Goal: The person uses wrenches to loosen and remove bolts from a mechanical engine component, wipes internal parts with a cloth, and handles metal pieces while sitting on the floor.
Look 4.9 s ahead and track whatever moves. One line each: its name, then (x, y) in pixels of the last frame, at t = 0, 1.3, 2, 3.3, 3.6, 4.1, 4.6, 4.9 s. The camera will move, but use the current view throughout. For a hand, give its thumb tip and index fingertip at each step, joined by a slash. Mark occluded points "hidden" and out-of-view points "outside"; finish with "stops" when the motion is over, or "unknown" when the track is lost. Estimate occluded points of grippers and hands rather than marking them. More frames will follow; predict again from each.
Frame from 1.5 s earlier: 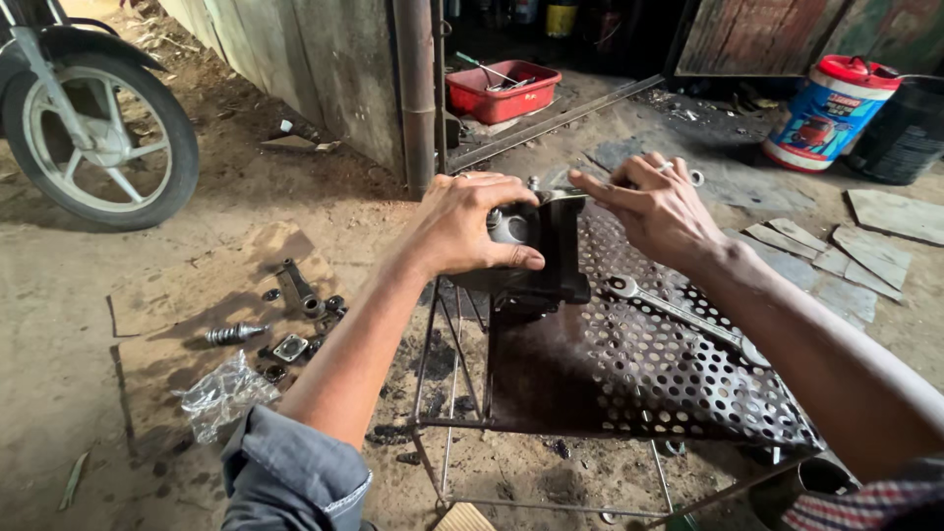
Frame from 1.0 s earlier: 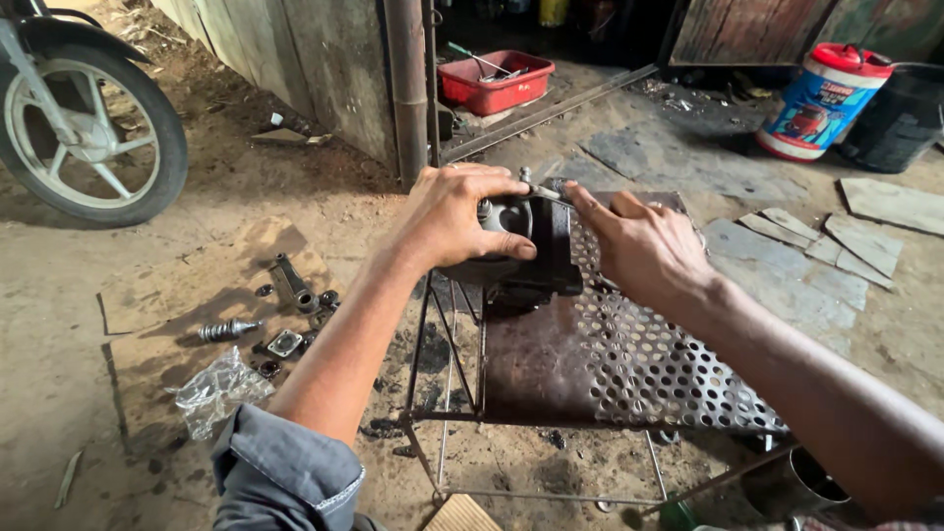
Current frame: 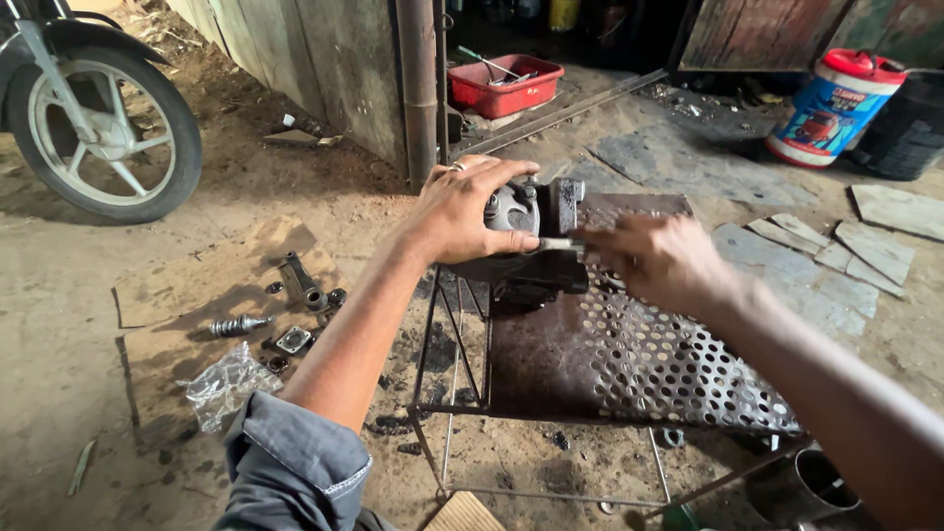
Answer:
dark metal engine component: (527, 240) (528, 230) (523, 220) (529, 237) (526, 221) (526, 222) (526, 225) (516, 231)
silver double-ended ring wrench: (612, 245) (629, 230) (628, 258) hidden hidden (639, 242) (640, 260) (633, 265)
left hand: (535, 251)/(535, 164) (523, 245)/(531, 178) (525, 224)/(488, 137) (476, 259)/(461, 210) (481, 262)/(457, 171) (483, 267)/(456, 179) (480, 247)/(457, 199) (490, 253)/(451, 206)
right hand: (605, 245)/(568, 234) (574, 234)/(583, 234) (565, 244)/(584, 247) (577, 220)/(593, 203) (577, 221)/(596, 213) (579, 235)/(595, 231) (578, 249)/(608, 256) (563, 247)/(598, 257)

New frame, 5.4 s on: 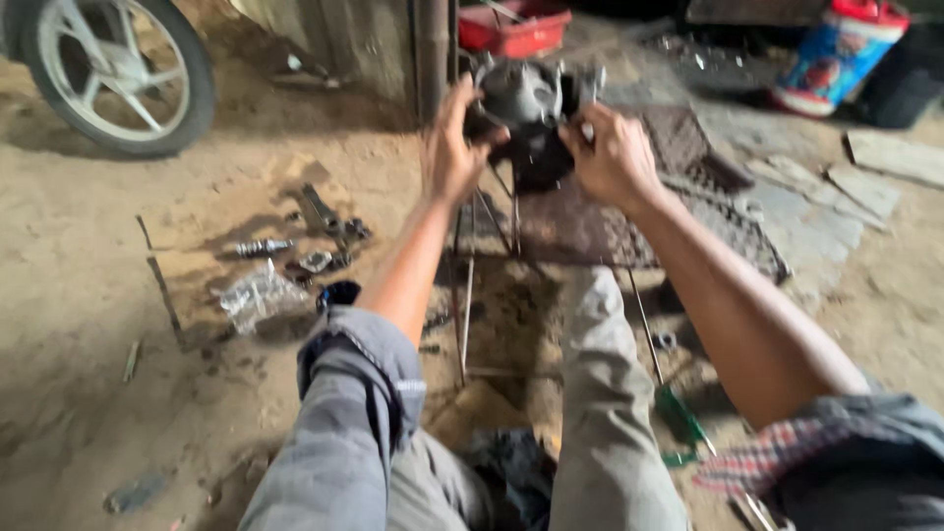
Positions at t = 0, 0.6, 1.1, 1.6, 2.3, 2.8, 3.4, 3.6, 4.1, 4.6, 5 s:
silver double-ended ring wrench: (627, 155) (609, 140) (550, 118) (500, 162) (548, 106) (546, 142) (562, 99) (557, 78) (552, 56) (547, 94) (555, 64)
left hand: (511, 129)/(476, 83) (494, 131)/(469, 93) (462, 94)/(454, 68) (469, 108)/(468, 73) (475, 105)/(473, 75) (471, 107)/(477, 84) (467, 78)/(462, 77) (470, 53)/(486, 66) (477, 65)/(485, 68) stops
right hand: (562, 129)/(577, 129) (554, 131)/(548, 102) (499, 119)/(478, 95) (497, 159)/(490, 122) (520, 99)/(531, 107) (574, 164)/(530, 112) (566, 115)/(557, 99) (561, 71)/(572, 78) (552, 50)/(557, 37) (560, 113)/(542, 81) (576, 61)/(573, 52)

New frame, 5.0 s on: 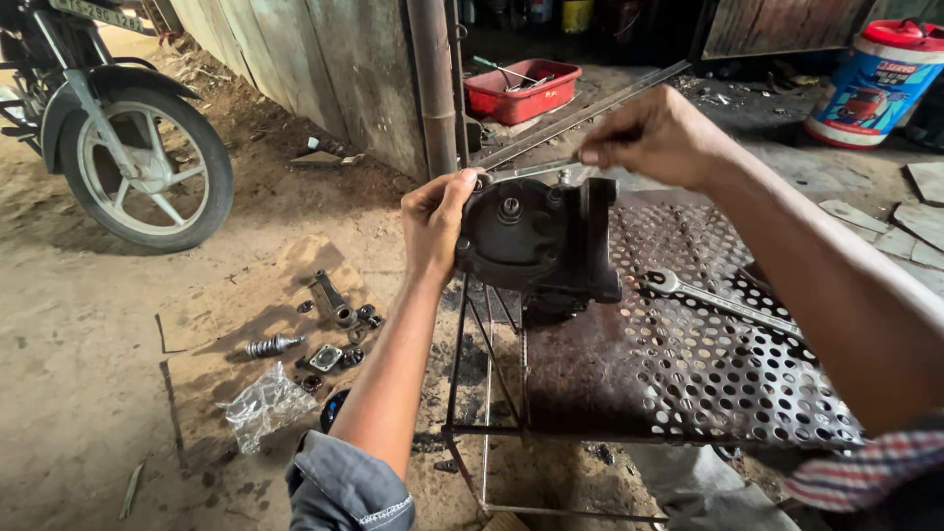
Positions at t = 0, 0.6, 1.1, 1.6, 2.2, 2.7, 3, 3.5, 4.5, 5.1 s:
silver double-ended ring wrench: (561, 164) (549, 143) (566, 199) (558, 154) (562, 183) (566, 195) (573, 170) (665, 196) (657, 193) (679, 193)
left hand: (466, 176)/(477, 176) (464, 183)/(463, 166) (468, 176)/(475, 184) (470, 186)/(477, 184) (467, 178)/(476, 178) (468, 179)/(479, 183) (460, 176)/(477, 187) (488, 188)/(496, 178) (545, 274)/(507, 178) (524, 236)/(514, 194)
right hand: (586, 160)/(581, 147) (590, 113)/(594, 108) (621, 207)/(612, 206) (597, 134)/(601, 137) (573, 200)/(580, 167) (559, 205)/(557, 181) (542, 173)/(529, 156) (629, 210)/(611, 187) (659, 215)/(589, 175) (646, 195)/(623, 175)

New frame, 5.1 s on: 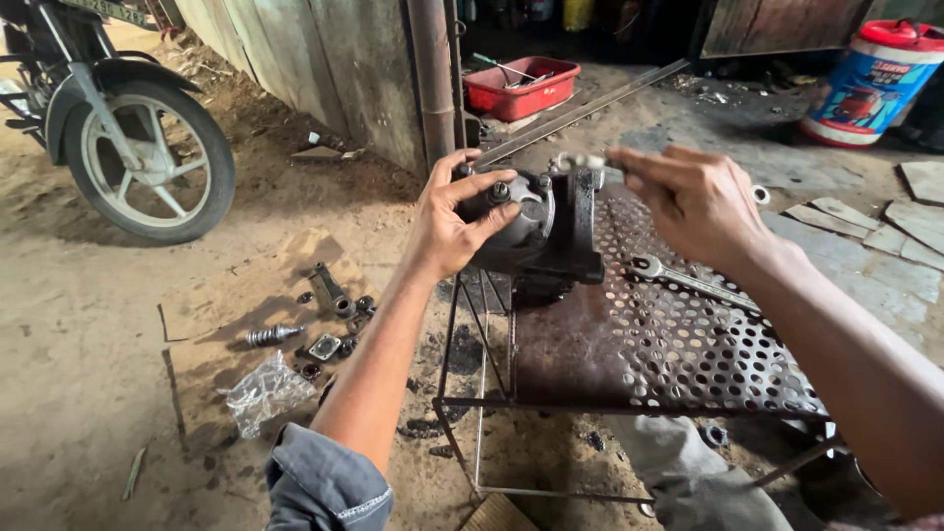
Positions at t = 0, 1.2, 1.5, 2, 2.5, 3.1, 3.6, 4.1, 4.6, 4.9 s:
dark metal engine component: (531, 229) (544, 220) stops
silver double-ended ring wrench: (661, 177) (760, 344) stops
right hand: (630, 179)/(609, 160) (731, 351)/(697, 302) stops

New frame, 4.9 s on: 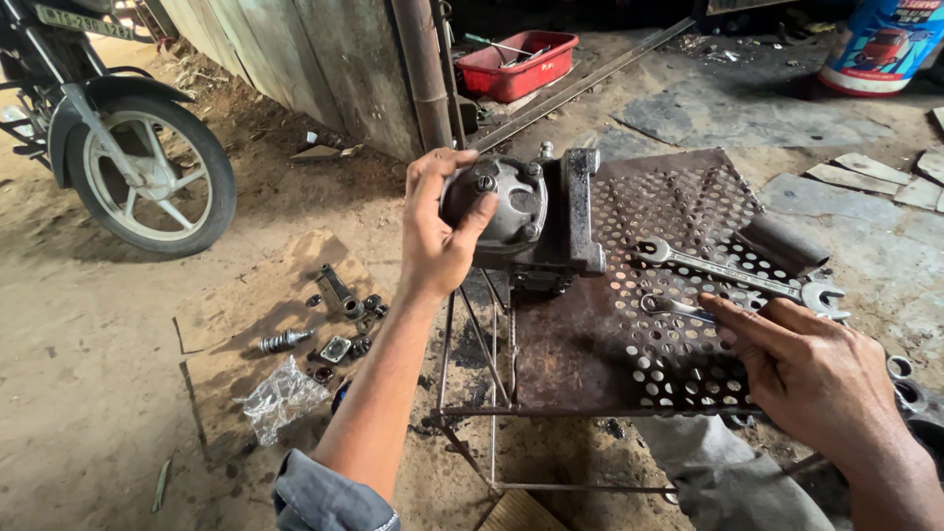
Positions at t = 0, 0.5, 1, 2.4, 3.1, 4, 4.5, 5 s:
dark metal engine component: (527, 215) (526, 216) (524, 218) (516, 220) (510, 226) (503, 232) (508, 227) (510, 224)
silver double-ended ring wrench: (773, 335) (772, 335) (770, 334) (626, 232) (628, 249) (525, 221) (535, 228) (541, 253)
left hand: (492, 198)/(473, 163) (501, 214)/(488, 169) (496, 198)/(464, 137) (519, 258)/(468, 151) (495, 266)/(445, 161) (426, 218)/(438, 197) stops
right hand: (737, 339)/(702, 296) (734, 340)/(698, 293) (735, 342)/(699, 296) (594, 249)/(556, 213) (591, 253)/(557, 222) (528, 242)/(508, 196) (570, 293)/(571, 206) (584, 291)/(563, 240)

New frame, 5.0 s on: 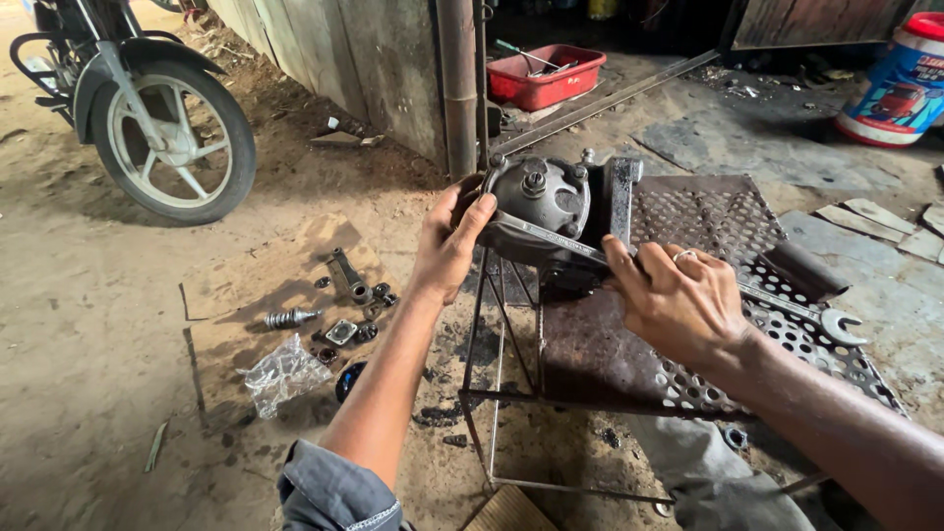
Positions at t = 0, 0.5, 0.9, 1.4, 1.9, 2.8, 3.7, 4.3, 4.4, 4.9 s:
silver double-ended ring wrench: (587, 251) (593, 250) (604, 165) (598, 166) (597, 173) (595, 203) (673, 169) (673, 179) (671, 179) (665, 192)
left hand: (486, 201)/(491, 182) (493, 202)/(493, 179) (504, 154)/(510, 145) (503, 156)/(512, 153) (498, 154)/(509, 153) (504, 154)/(513, 157) (582, 169)/(575, 161) stops
right hand: (624, 292)/(611, 240) (606, 272)/(601, 239) (623, 179)/(620, 161) (612, 185)/(614, 160) (630, 298)/(658, 160) (625, 249)/(629, 201) (736, 173)/(731, 162) (639, 300)/(695, 162) (629, 300)/(692, 161) (630, 297)/(681, 185)

